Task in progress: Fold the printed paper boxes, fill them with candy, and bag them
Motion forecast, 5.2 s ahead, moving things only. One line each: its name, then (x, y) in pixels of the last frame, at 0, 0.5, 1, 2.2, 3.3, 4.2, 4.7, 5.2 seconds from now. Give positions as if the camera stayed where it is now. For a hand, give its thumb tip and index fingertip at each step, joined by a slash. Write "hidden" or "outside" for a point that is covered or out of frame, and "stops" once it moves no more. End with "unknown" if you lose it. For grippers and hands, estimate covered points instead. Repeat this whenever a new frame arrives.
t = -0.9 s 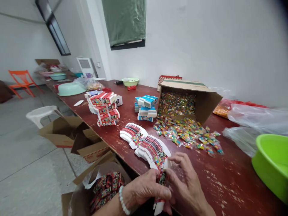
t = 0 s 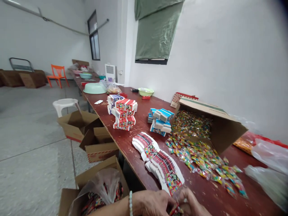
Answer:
red printed candy box: (176, 209) (180, 215) (182, 187) (187, 205) (188, 211) (169, 213) (183, 207) (180, 211)
left hand: outside outside (198, 203)/(194, 198) (189, 186)/(188, 192) (190, 188)/(194, 193) outside/(179, 215) (193, 215)/(192, 198) (185, 192)/(192, 205)

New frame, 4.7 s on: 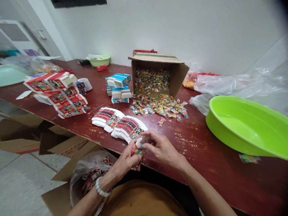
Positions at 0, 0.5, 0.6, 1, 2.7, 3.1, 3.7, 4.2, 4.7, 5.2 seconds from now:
red printed candy box: (137, 154) (136, 157) (137, 158) (133, 159) hidden hidden hidden hidden hidden hidden
red printed candy box: (136, 134) (136, 134) (136, 134) (136, 134) (136, 134) (138, 135) (139, 146) (136, 150) (136, 162) (139, 168)
left hand: (143, 155)/(145, 143) (137, 143)/(146, 147) (139, 144)/(146, 146) (134, 145)/(142, 143) unknown
right hand: (146, 144)/(141, 137) (141, 144)/(141, 139) (139, 146)/(140, 140) (140, 145)/(137, 140) (144, 137)/(144, 134) (139, 135)/(146, 127) (145, 133)/(146, 133) (140, 146)/(143, 128) (144, 154)/(140, 152) (147, 165)/(148, 164)

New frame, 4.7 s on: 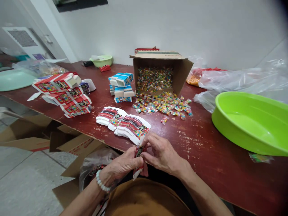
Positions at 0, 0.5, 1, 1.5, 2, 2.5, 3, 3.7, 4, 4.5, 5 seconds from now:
red printed candy box: (139, 160) (142, 167) (143, 152) (145, 145) (146, 152) (144, 152) (143, 150) (133, 186) (135, 161) (137, 159) (136, 165)
small wrapped candy packet: (165, 120) (165, 120) (165, 120) (165, 120) (165, 120) (165, 120) (165, 120) (163, 124) (146, 145) hidden hidden
left hand: (147, 161)/(154, 159) (153, 165)/(152, 173) (154, 155)/(152, 153) (144, 144)/(138, 132) (147, 144)/(145, 142) (143, 137)/(151, 145) (142, 135)/(152, 145) (134, 194)/(137, 180) (141, 164)/(144, 155) (138, 144)/(146, 146) (135, 141)/(147, 146)
right hand: (146, 152)/(143, 149) (150, 162)/(151, 162) (147, 144)/(148, 141) (148, 140)/(149, 130) (149, 140)/(149, 135) (147, 140)/(147, 142) (146, 144)/(143, 144) (162, 123)/(163, 119) (150, 139)/(148, 135) (146, 145)/(145, 138) (141, 151)/(142, 154)

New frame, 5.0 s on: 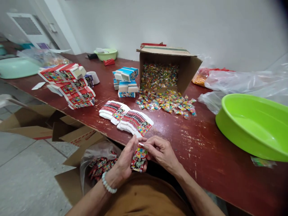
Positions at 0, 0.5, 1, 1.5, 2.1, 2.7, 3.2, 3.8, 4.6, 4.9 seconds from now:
red printed candy box: (140, 158) (135, 157) (129, 153) hidden hidden hidden hidden hidden hidden hidden
red printed candy box: (144, 127) (144, 127) (144, 127) (144, 127) (144, 127) (142, 147) (143, 147) (141, 157) (146, 146) (148, 143)
left hand: (138, 136)/(149, 141) (138, 138)/(144, 142) (129, 137)/(137, 137) (100, 148)/(102, 145) (138, 134)/(136, 122) (148, 154)/(153, 156) (146, 148)/(154, 149) (153, 162)/(152, 167) (155, 151)/(155, 147) (151, 145)/(144, 128)
right hand: (144, 146)/(145, 148) (138, 146)/(138, 148) (131, 150)/(129, 142) (147, 132)/(149, 123) (152, 122)/(156, 122) (149, 130)/(148, 126) (146, 144)/(145, 136) (151, 160)/(144, 144) (151, 138)/(148, 142) (151, 137)/(155, 127)

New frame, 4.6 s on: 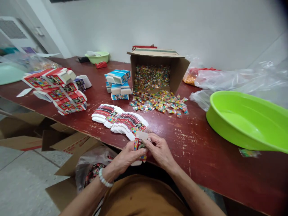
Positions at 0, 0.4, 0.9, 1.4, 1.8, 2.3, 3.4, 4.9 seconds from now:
red printed candy box: (140, 148) (141, 145) (143, 155) (140, 154) (138, 152) (137, 152) (124, 163) (131, 158)
left hand: (149, 151)/(150, 148) (145, 146)/(138, 130) (141, 145)/(139, 143) (142, 145)/(137, 137) (136, 137)/(145, 148) (136, 137)/(145, 147) (127, 172)/(131, 164) (132, 137)/(141, 141)
right hand: (144, 139)/(142, 144) (145, 138)/(149, 128) (145, 138)/(144, 142) (145, 140)/(144, 141) (141, 139)/(142, 141) (142, 139)/(141, 141) (153, 115)/(154, 114) (135, 146)/(134, 146)

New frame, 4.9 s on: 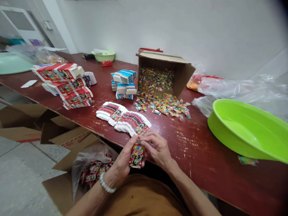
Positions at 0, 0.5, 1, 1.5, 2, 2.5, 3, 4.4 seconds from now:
red printed candy box: (137, 155) (134, 157) (107, 155) hidden hidden hidden hidden hidden
red printed candy box: (142, 128) (142, 128) (142, 128) (144, 129) (137, 147) (133, 152) (129, 157) (136, 145)
left hand: (137, 135)/(145, 141) (133, 136)/(145, 143) (110, 145)/(115, 138) (101, 140)/(102, 135) (141, 152)/(143, 149) unknown
right hand: (141, 144)/(140, 144) (137, 144)/(136, 146) (139, 142)/(139, 134) (142, 132)/(150, 124) (145, 134)/(146, 133) unknown

